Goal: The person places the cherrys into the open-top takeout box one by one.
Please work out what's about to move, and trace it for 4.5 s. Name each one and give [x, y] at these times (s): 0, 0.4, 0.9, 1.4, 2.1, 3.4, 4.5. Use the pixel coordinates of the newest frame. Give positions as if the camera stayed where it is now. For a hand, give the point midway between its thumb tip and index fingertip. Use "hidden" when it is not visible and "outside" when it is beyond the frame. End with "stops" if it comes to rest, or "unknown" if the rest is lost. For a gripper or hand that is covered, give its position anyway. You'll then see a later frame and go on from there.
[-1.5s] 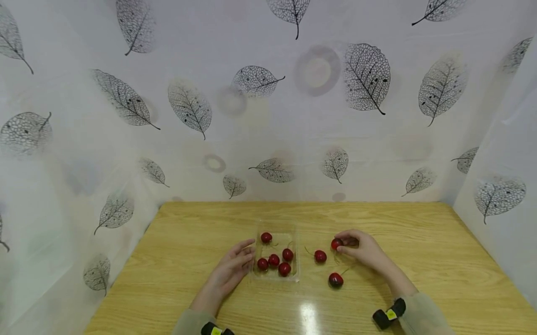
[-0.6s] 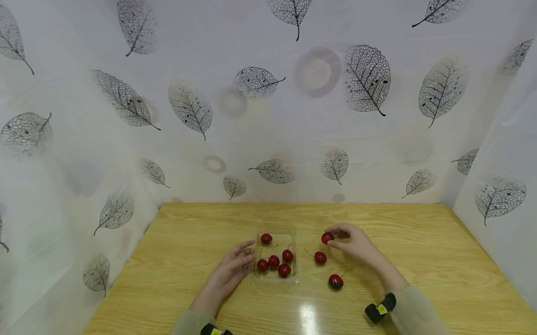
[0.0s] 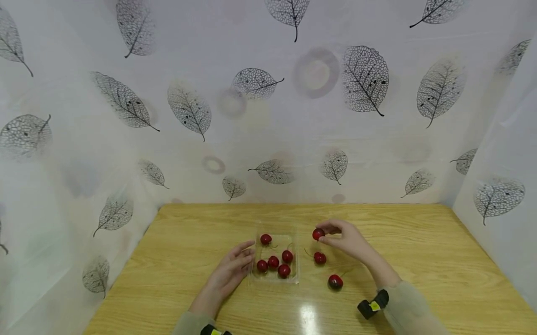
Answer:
red cherry: [318, 234] [310, 233] [299, 233] [287, 236] [277, 244] [275, 254] [269, 251]
right hand: [318, 234] [309, 233] [298, 232] [286, 236] [276, 243] [275, 253] [279, 244]

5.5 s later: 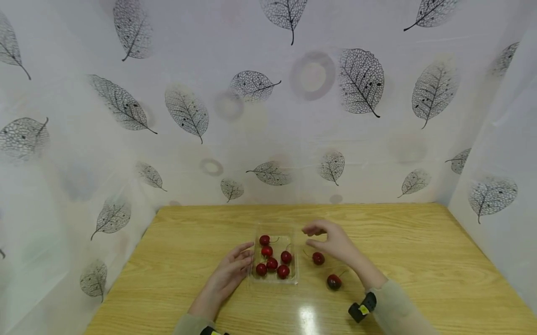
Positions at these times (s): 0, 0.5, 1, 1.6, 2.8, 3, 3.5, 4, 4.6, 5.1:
red cherry: [318, 258] [318, 258] [318, 258] [318, 258] [318, 258] [318, 259] [318, 257] [318, 254] [316, 244] [306, 238]
right hand: [304, 237] [313, 239] [318, 244] [319, 252] [317, 259] [317, 259] [318, 259] [318, 256] [316, 245] [307, 238]

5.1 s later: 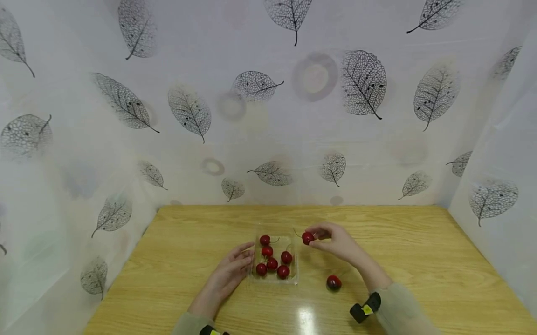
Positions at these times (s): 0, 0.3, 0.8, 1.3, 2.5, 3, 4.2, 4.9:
red cherry: [307, 238] [300, 236] [290, 239] [284, 243] [279, 252] [278, 254] [276, 248] [276, 248]
right hand: [308, 238] [300, 237] [290, 239] [284, 244] [277, 255] [278, 255] [286, 249] [305, 250]

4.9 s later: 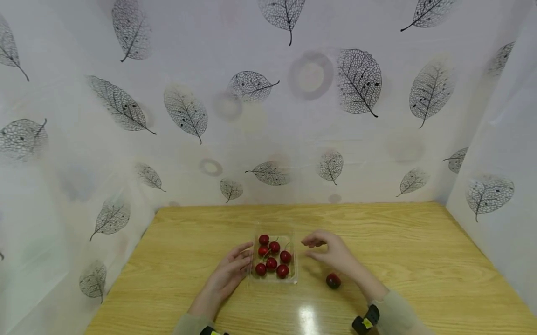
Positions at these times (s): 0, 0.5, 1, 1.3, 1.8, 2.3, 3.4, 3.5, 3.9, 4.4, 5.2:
dark red cherry: [333, 280] [333, 280] [333, 280] [333, 280] [333, 280] [333, 280] [332, 279] [332, 280] [332, 280] [332, 278] [326, 270]
right hand: [304, 249] [312, 252] [316, 257] [319, 260] [323, 263] [327, 268] [330, 281] [330, 282] [330, 283] [329, 281] [325, 272]

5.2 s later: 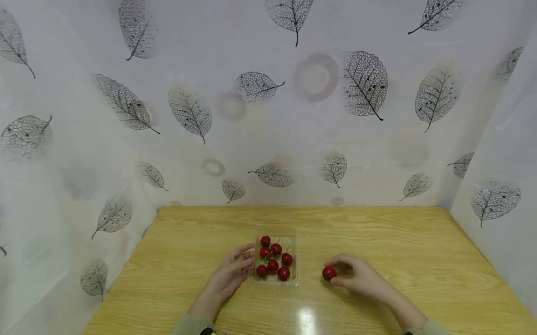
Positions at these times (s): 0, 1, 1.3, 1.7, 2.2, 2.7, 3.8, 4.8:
dark red cherry: [329, 274] [314, 250] [305, 244] [296, 241] [286, 241] [281, 247] [277, 257] [276, 258]
right hand: [327, 275] [312, 251] [304, 246] [296, 242] [286, 243] [280, 248] [277, 258] [279, 249]

